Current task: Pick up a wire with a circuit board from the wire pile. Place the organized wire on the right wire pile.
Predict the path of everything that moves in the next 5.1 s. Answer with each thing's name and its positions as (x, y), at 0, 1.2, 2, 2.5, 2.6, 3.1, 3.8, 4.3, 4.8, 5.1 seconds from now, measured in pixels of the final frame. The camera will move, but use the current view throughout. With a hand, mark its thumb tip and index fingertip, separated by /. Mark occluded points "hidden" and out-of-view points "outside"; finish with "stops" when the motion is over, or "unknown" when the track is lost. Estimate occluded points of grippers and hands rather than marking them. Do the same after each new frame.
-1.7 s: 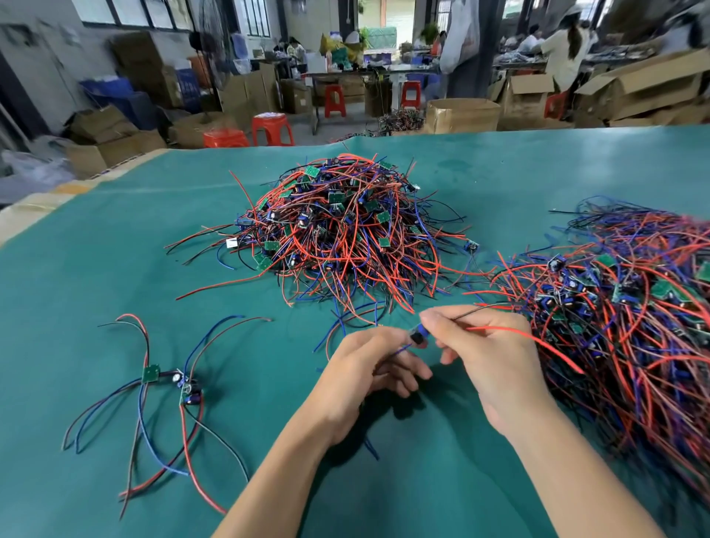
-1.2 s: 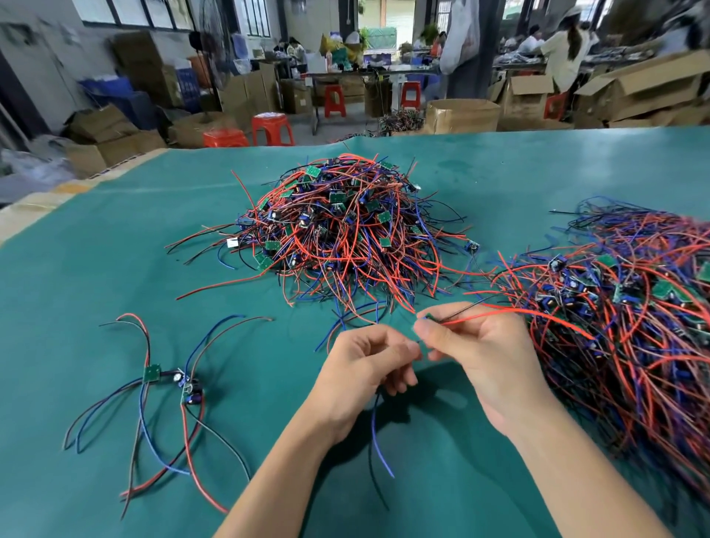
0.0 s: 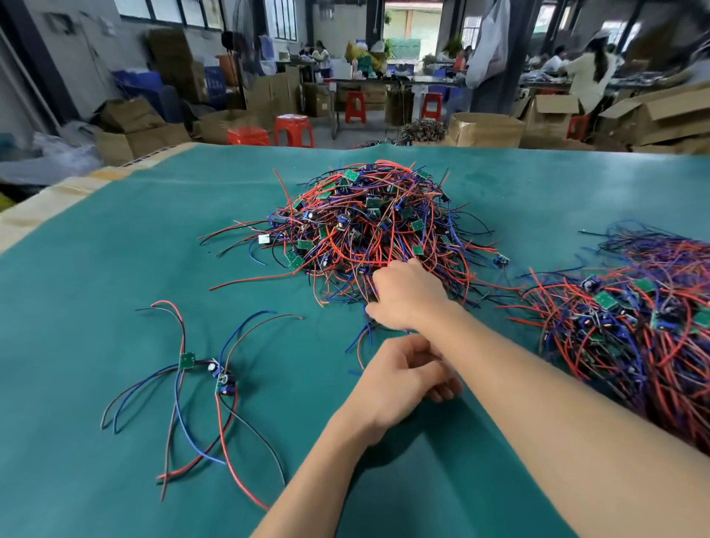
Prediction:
small circuit board with red, blue and black wires: hidden (426, 339) (464, 358) (452, 342) (451, 343) (463, 353) (439, 353) (541, 306) (443, 257) (233, 349)
left hand: (444, 371)/(452, 372) (430, 334)/(438, 352) (467, 362)/(474, 388) (455, 365)/(454, 367) (454, 362)/(452, 364) (468, 368)/(472, 392) (453, 349)/(460, 371) (473, 378)/(482, 402) (468, 378)/(474, 381) (440, 379)/(459, 367)
right hand: (369, 301)/(381, 288) (449, 334)/(443, 372) (475, 343)/(452, 346) (467, 333)/(453, 331) (462, 336)/(456, 335) (501, 316)/(497, 327) (445, 329)/(438, 339) (541, 297)/(529, 315) (436, 246)/(432, 266) (289, 276)/(309, 303)

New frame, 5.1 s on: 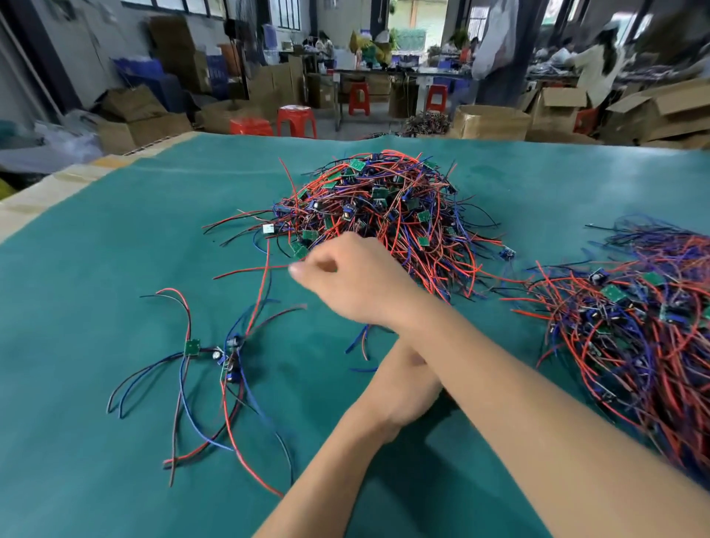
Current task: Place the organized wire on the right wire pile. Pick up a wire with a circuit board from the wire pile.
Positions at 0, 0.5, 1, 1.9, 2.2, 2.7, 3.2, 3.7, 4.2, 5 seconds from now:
small circuit board with red, blue and black wires: hidden hidden (426, 243) (460, 345) (457, 346) (454, 339) (448, 339) (466, 340) (458, 348) (455, 331)
left hand: (446, 370)/(465, 358) (461, 361)/(477, 360) (455, 359)/(470, 357) (441, 334)/(457, 346) (452, 341)/(458, 342) (456, 351)/(451, 348) (445, 336)/(442, 341) (438, 346)/(455, 344) (463, 354)/(462, 364) (451, 338)/(461, 348)
right hand: (295, 265)/(316, 292) (402, 301)/(401, 292) (435, 258)/(433, 257) (461, 339)/(450, 327) (454, 343)/(464, 328) (457, 332)/(464, 330) (453, 333)/(455, 339) (473, 319)/(478, 322) (456, 327)/(454, 331) (645, 293)/(664, 288)

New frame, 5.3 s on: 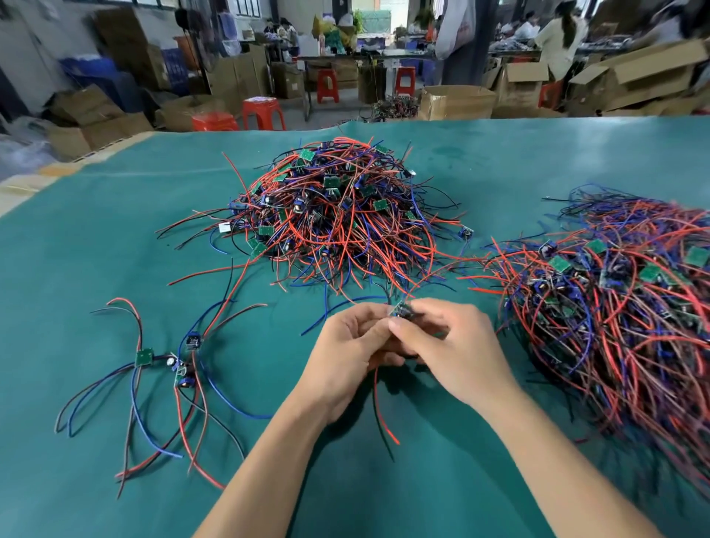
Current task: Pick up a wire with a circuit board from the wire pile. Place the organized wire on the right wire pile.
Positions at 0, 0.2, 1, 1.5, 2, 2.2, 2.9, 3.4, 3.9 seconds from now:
small circuit board with red, blue and black wires: hidden hidden hidden hidden (341, 261) (359, 301) (404, 322) (388, 309) (400, 327)
left hand: (395, 322)/(407, 322) (410, 330)/(415, 343) (413, 347)/(419, 357) (405, 347)/(418, 353) (398, 329)/(399, 312) (388, 314)/(404, 318) (403, 335)/(413, 314) (402, 317)/(407, 298) (403, 326)/(426, 326)
right hand: (388, 322)/(392, 326) (407, 321)/(402, 316) (518, 232)/(531, 237) (395, 260)/(395, 262) (415, 292)/(423, 310) (382, 357)/(409, 370) (396, 323)/(404, 341) (396, 328)/(395, 304) (402, 323)/(396, 300)

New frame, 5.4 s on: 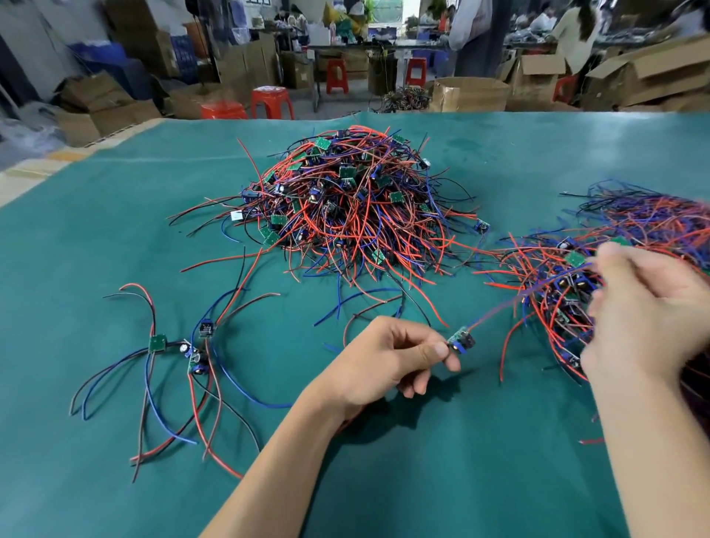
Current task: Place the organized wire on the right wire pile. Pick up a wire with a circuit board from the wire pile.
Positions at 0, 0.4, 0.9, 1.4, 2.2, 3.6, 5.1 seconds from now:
small circuit board with red, blue and black wires: (460, 341) (432, 295) (511, 263) (640, 259) stops
small circuit board with red, blue and black wires: (377, 256) (377, 256) (377, 256) (377, 256) (389, 249) (430, 340) (419, 320)
left hand: (444, 343)/(454, 366) (423, 317)/(436, 333) (448, 346)/(469, 361) (432, 341)/(448, 342) (406, 317)/(403, 298) (435, 331)/(441, 334) (425, 339)/(423, 310)
right hand: (622, 243)/(617, 246) (417, 306)/(415, 297) (498, 264)/(501, 262) (638, 207)/(650, 191) (432, 268)/(449, 296) (442, 314)/(440, 316) (466, 300)/(458, 303)

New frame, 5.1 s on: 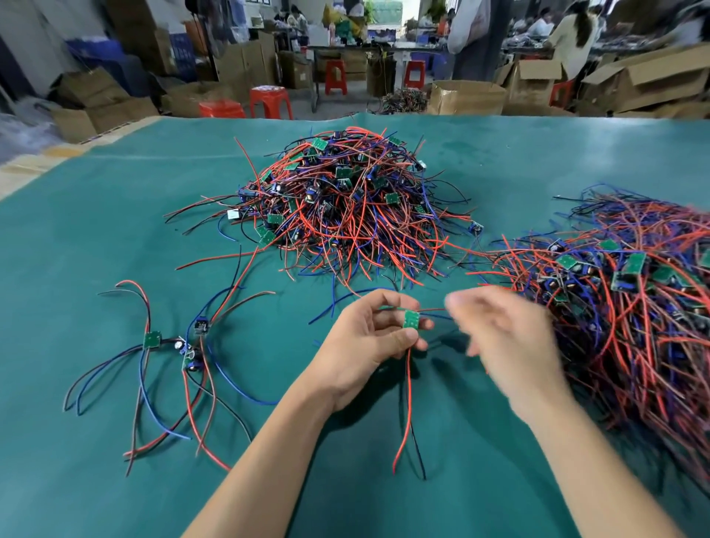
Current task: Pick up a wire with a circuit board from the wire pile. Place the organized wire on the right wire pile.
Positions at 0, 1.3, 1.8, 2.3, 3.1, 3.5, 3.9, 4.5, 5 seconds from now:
small circuit board with red, blue and black wires: (412, 319) (484, 296) (321, 130) (179, 311) stops
small circuit board with red, blue and black wires: hidden hidden hidden hidden (345, 196) (374, 276) (405, 288) (472, 293) (475, 283)
small circuit board with red, blue and black wires: hidden hidden hidden hidden hidden hidden hidden (387, 262) (396, 306)
small circuit board with red, blue and black wires: hidden hidden hidden hidden (379, 220) (369, 291) (363, 295) stops
left hand: (418, 337)/(416, 309) (447, 357)/(456, 362) (447, 379)/(455, 380) (431, 362)/(432, 341) (412, 316)/(413, 304) (405, 316)/(408, 311) (406, 319)/(418, 312) (370, 284)/(393, 283) (414, 317)/(421, 284)
right hand: (457, 299)/(450, 302) (497, 286)/(498, 278) (335, 109)/(325, 91) (330, 225)/(330, 201) (420, 249)/(413, 242) (401, 337)/(397, 351) (419, 304)/(429, 310) (460, 287)/(459, 281) (476, 279)/(455, 272)

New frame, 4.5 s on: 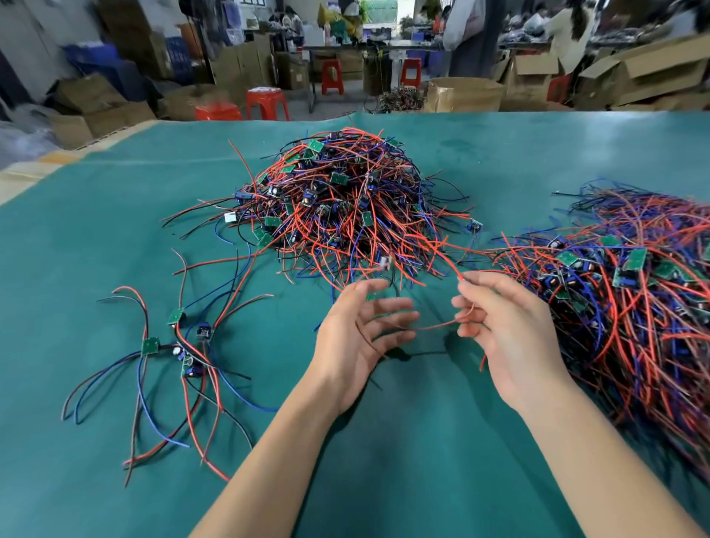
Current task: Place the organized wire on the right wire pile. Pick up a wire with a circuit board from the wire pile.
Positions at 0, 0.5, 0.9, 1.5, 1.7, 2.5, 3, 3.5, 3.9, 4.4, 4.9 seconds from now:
small circuit board with red, blue and black wires: (472, 293) (474, 283) (425, 305) (421, 308) (427, 310) (413, 297) (517, 268) hidden hidden hidden hidden
small circuit board with red, blue and black wires: (385, 263) (395, 308) (392, 306) (386, 304) (386, 304) (386, 304) (386, 304) (385, 308) (376, 318) (420, 318) (447, 300)
small circuit board with red, blue and black wires: (361, 297) (361, 297) (361, 297) (361, 297) (361, 297) (361, 297) (361, 297) (351, 303) (355, 305) (360, 308) (371, 318)
left hand: (368, 285)/(392, 284) (413, 319)/(419, 284) (422, 311)/(429, 318) (432, 329)/(427, 341) (433, 331)/(437, 346) (417, 316)/(426, 330) (425, 337)/(443, 345) (348, 291)/(360, 293) (359, 299)/(368, 299) (372, 306)/(380, 302) (391, 322)/(405, 314)
right hand: (459, 287)/(458, 281) (475, 279)/(454, 272) (428, 310)/(413, 293) (432, 304)/(417, 296) (431, 298)/(429, 302) (451, 284)/(442, 298) (511, 253)/(515, 259) (415, 305)/(416, 287) (371, 341)/(367, 311) (402, 321)/(395, 303) (427, 296)/(430, 273)

